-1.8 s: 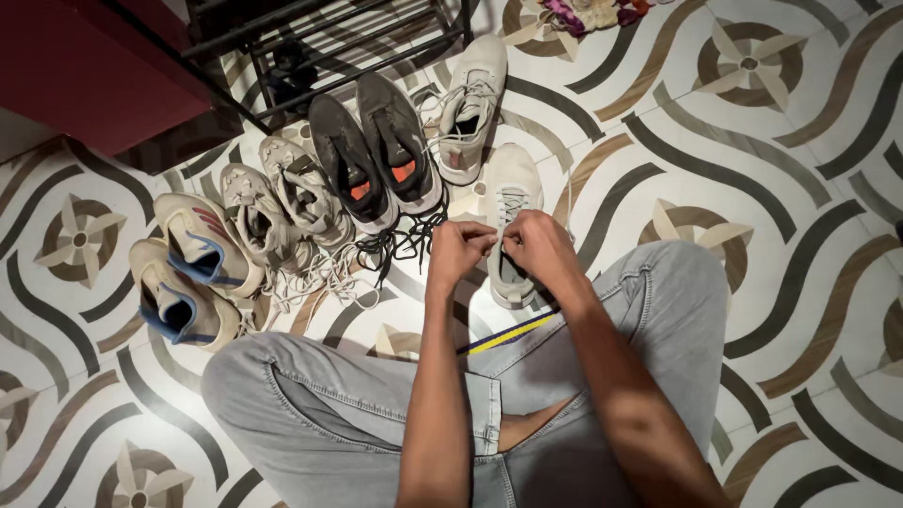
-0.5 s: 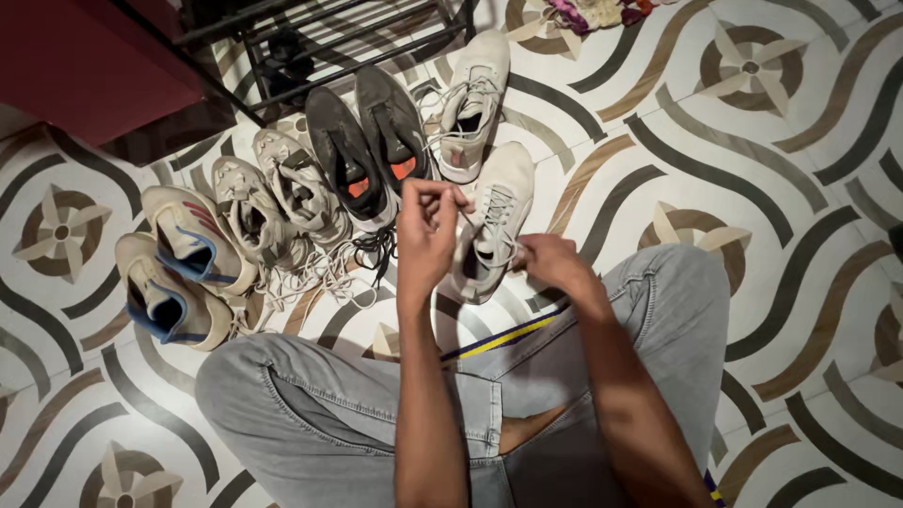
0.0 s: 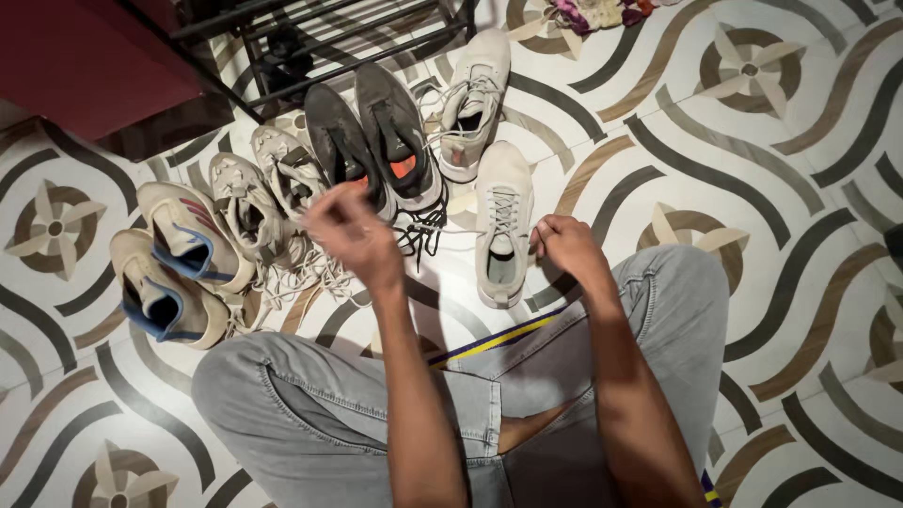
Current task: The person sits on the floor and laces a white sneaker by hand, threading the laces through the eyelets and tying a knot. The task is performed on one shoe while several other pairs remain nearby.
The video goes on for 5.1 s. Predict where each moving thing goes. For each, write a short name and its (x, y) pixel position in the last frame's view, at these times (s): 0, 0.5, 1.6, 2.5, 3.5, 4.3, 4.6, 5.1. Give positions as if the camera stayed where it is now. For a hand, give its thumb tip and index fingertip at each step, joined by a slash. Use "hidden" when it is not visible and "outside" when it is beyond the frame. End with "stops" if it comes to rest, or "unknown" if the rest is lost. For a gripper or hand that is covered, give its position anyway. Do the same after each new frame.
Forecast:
white lace-up sneaker: (502, 223) (505, 222) (519, 226) stops
left hand: (360, 189)/(358, 195) (501, 256)/(501, 233) (507, 259)/(494, 222) (498, 248)/(500, 214) (489, 238)/(489, 234) (492, 238)/(487, 234) (490, 238)/(486, 232) (505, 253)/(495, 225)
right hand: (541, 224)/(535, 239) (515, 262)/(533, 232) (522, 269)/(526, 263) (534, 250)/(550, 221) (526, 248)/(539, 236) (526, 248)/(538, 234) (526, 248)/(537, 234) (538, 239)/(538, 235)

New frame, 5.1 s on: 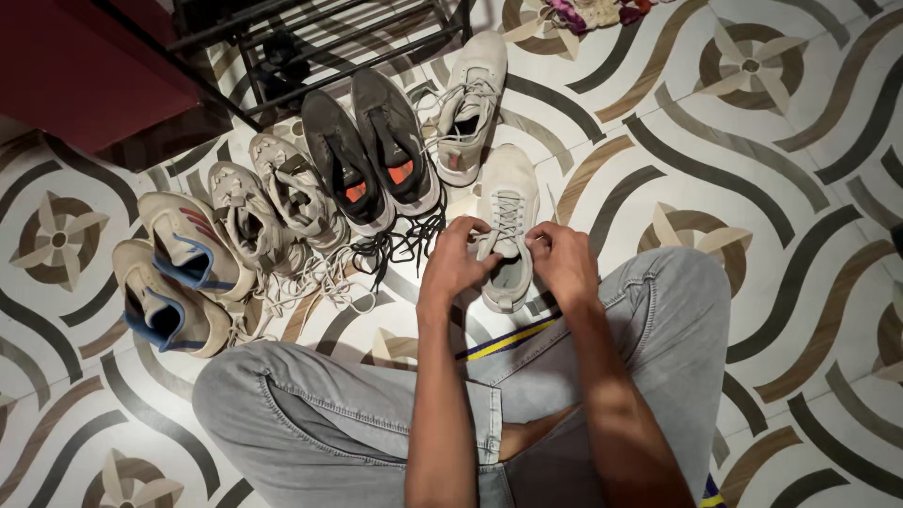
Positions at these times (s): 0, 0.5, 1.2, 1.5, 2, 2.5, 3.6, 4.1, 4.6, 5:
left hand: (498, 255)/(487, 227) (488, 247)/(485, 232) (483, 228)/(472, 234) (503, 258)/(492, 237) (505, 255)/(504, 240) (505, 256)/(486, 230) (475, 242)/(498, 186) (458, 230)/(463, 229) (467, 200)/(487, 207) (521, 222)/(529, 220)
right hand: (531, 241)/(531, 237) (520, 240)/(522, 227) (509, 248)/(530, 229) (513, 251)/(537, 214) (525, 253)/(540, 250) (527, 262)/(563, 229) (557, 238)/(537, 217) (557, 227)/(565, 227) (549, 206)/(537, 221) (532, 221)/(527, 211)

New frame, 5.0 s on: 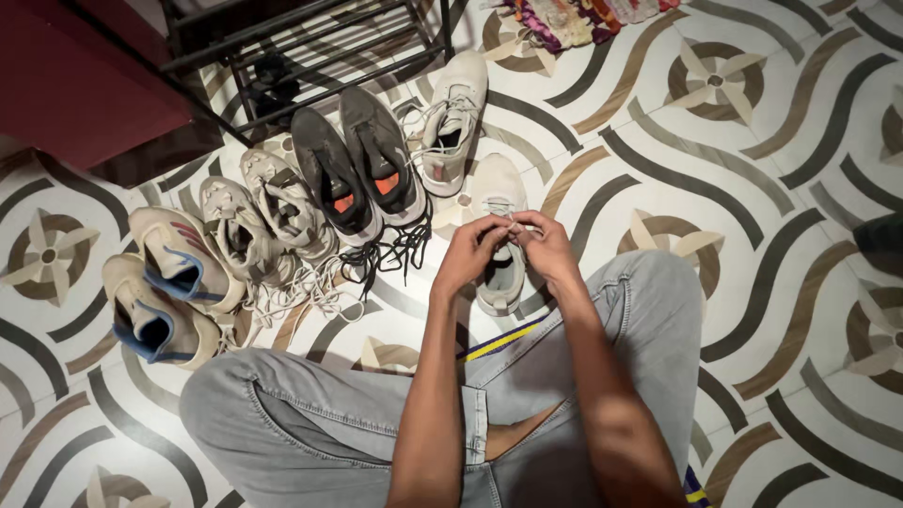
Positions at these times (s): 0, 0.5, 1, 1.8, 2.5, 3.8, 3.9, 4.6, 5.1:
left hand: (504, 230)/(511, 228) (496, 231)/(489, 224) (498, 230)/(493, 226) (494, 236)/(493, 220) (488, 235)/(489, 212) (476, 238)/(473, 216) (477, 235)/(474, 216) (488, 265)/(468, 230) (403, 201)/(394, 192)
right hand: (515, 229)/(510, 220) (509, 233)/(503, 221) (505, 233)/(503, 226) (505, 236)/(505, 219) (497, 236)/(498, 223) (518, 235)/(519, 229) (517, 237)/(519, 230) (503, 268)/(534, 255) (550, 204)/(545, 210)

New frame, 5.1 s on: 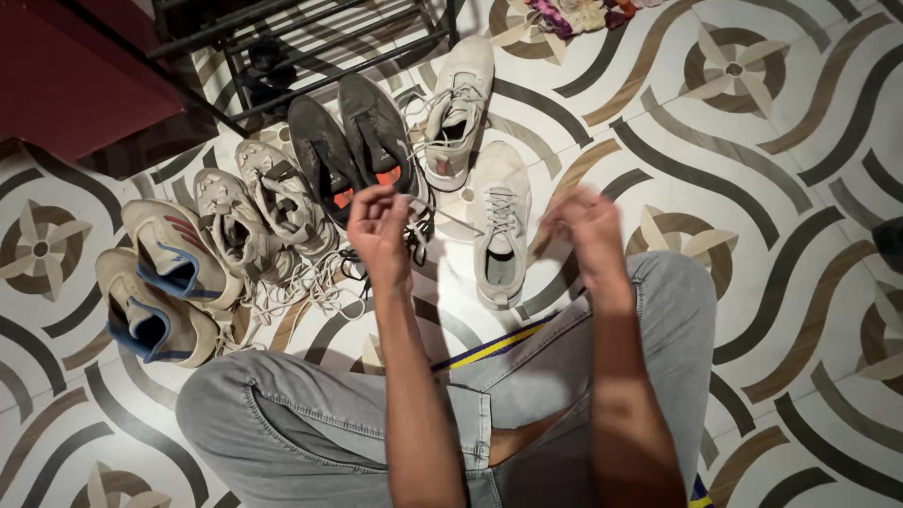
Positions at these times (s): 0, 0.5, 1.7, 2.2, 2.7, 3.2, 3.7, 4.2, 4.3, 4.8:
left hand: (406, 196)/(397, 186) (500, 208)/(510, 209) (477, 215)/(473, 212) (492, 219)/(496, 201) (493, 219)/(479, 213) (471, 189)/(481, 178) (424, 207)/(415, 211) (482, 230)/(483, 224) (469, 238)/(471, 219) (484, 211)/(502, 217)
right hand: (560, 201)/(555, 207) (561, 189)/(535, 199) (521, 207)/(517, 200) (511, 213)/(512, 209) (513, 213)/(510, 204) (528, 202)/(524, 194) (581, 229)/(584, 238) (528, 237)/(530, 232) (535, 228)/(531, 224) (539, 205)/(521, 211)

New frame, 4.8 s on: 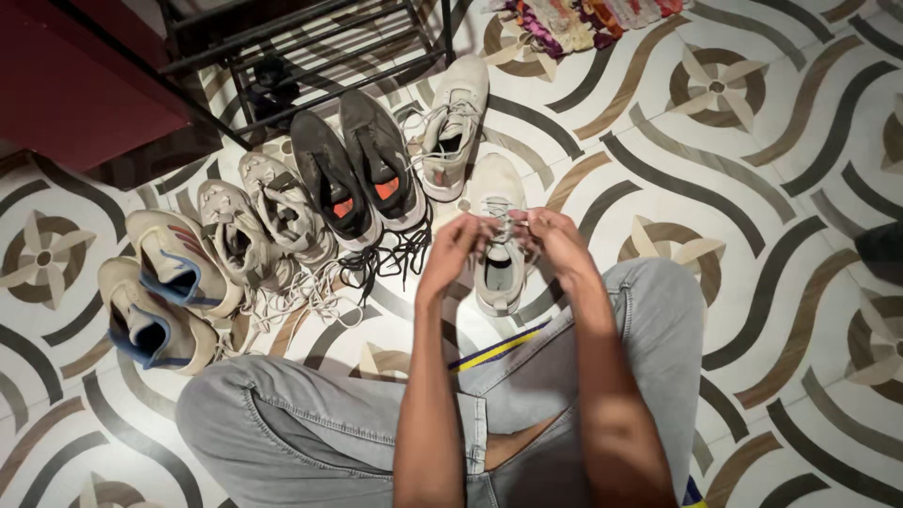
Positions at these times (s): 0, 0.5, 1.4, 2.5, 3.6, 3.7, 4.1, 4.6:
left hand: (478, 221)/(495, 227) (493, 231)/(501, 226) (495, 241)/(488, 231) (489, 243)/(493, 206) (467, 225)/(466, 216) (477, 228)/(472, 221) (461, 223)/(457, 220) (467, 218)/(461, 216)
right hand: (531, 215)/(514, 221) (512, 229)/(501, 220) (502, 246)/(500, 232) (507, 235)/(505, 220) (517, 235)/(523, 233) (515, 230)/(517, 231) (524, 237)/(520, 236) (528, 231)/(525, 228)

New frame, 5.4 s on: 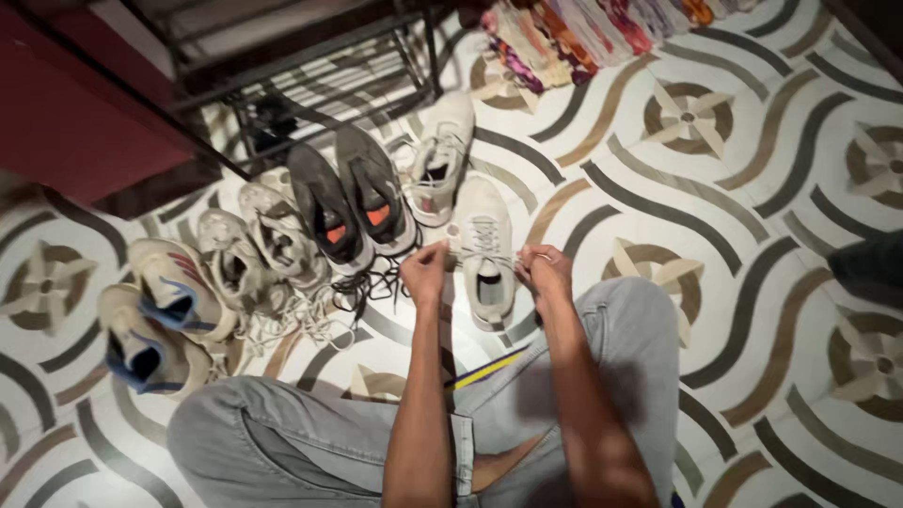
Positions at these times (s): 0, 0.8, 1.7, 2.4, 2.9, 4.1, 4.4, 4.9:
white lace-up sneaker: (485, 251) (489, 260) (520, 233) (535, 202) stops
white lace-up sneaker: (442, 158) (442, 158) (442, 158) (442, 158) (440, 169) (468, 252) stops
left hand: (445, 243)/(440, 242) (489, 282)/(488, 268) (494, 297)/(492, 288) (468, 239)/(457, 211) (456, 225)/(462, 202) (444, 302)/(447, 264) (451, 279)/(451, 271) (445, 294)/(437, 278)
right hand: (523, 256)/(526, 251) (504, 290)/(511, 244) (513, 292)/(527, 281) (489, 253)/(488, 243) (471, 258)/(470, 240) (480, 271)/(479, 272) (512, 241)/(500, 248) (515, 242)/(514, 245)

